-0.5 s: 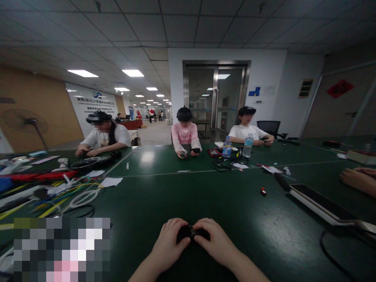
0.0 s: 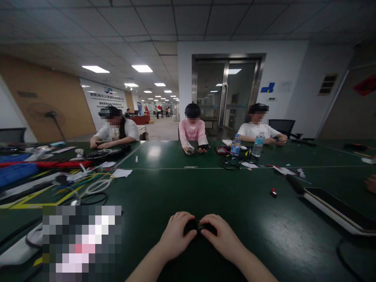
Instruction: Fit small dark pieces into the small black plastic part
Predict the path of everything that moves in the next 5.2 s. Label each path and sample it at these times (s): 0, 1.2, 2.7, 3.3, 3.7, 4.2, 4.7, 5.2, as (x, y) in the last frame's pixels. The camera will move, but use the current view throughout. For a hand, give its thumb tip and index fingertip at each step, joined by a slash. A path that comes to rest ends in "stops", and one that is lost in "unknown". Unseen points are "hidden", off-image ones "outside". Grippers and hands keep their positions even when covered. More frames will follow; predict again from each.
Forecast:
tiny dark piece: hidden (219, 203) (216, 205) (199, 221) hidden hidden hidden hidden
right hand: (204, 231)/(200, 225) (220, 205)/(219, 198) (219, 208)/(217, 201) (205, 232)/(198, 224) (205, 235)/(198, 219) (204, 236)/(198, 224) (204, 235)/(197, 229) (205, 233)/(197, 225)

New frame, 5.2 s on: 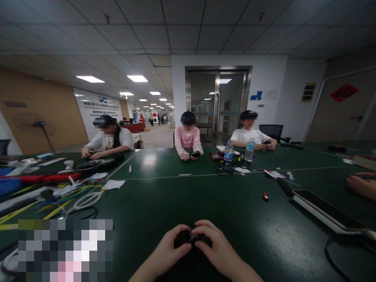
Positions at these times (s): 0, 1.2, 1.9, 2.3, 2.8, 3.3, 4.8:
left hand: (191, 248)/(193, 234) (185, 252)/(181, 228) (188, 254)/(189, 228) (185, 252)/(188, 230) (186, 255)/(188, 234) (188, 247)/(189, 231) (188, 252)/(191, 233)
right hand: (198, 244)/(190, 236) (199, 245)/(195, 224) (199, 244)/(194, 227) (197, 247)/(193, 234) (196, 250)/(192, 241) (194, 244)/(191, 238) (194, 244)/(190, 238)

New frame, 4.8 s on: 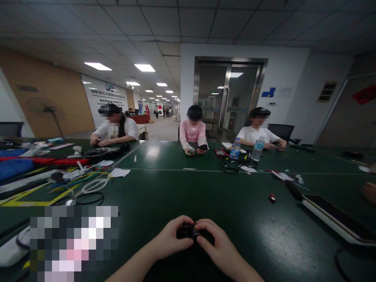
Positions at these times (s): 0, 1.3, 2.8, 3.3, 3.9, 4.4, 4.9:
tiny dark piece: hidden (203, 222) (225, 206) (202, 221) (196, 232) hidden hidden
right hand: (198, 238)/(194, 232) (203, 226)/(201, 220) (229, 206)/(225, 201) (205, 225)/(201, 218) (198, 236)/(193, 229) (199, 241)/(193, 224) (200, 241)/(194, 226)

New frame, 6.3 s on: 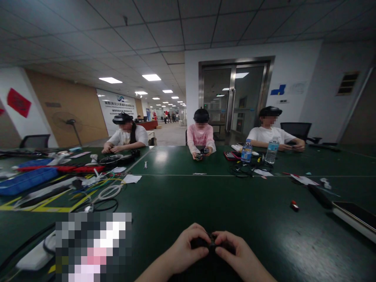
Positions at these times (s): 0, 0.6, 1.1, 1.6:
left hand: (206, 254)/(211, 244) (207, 254)/(210, 247) (208, 253)/(212, 246) (205, 256)/(208, 230)
right hand: (216, 250)/(214, 247) (215, 249)/(211, 241) (215, 249)/(210, 244) (216, 251)/(210, 241)

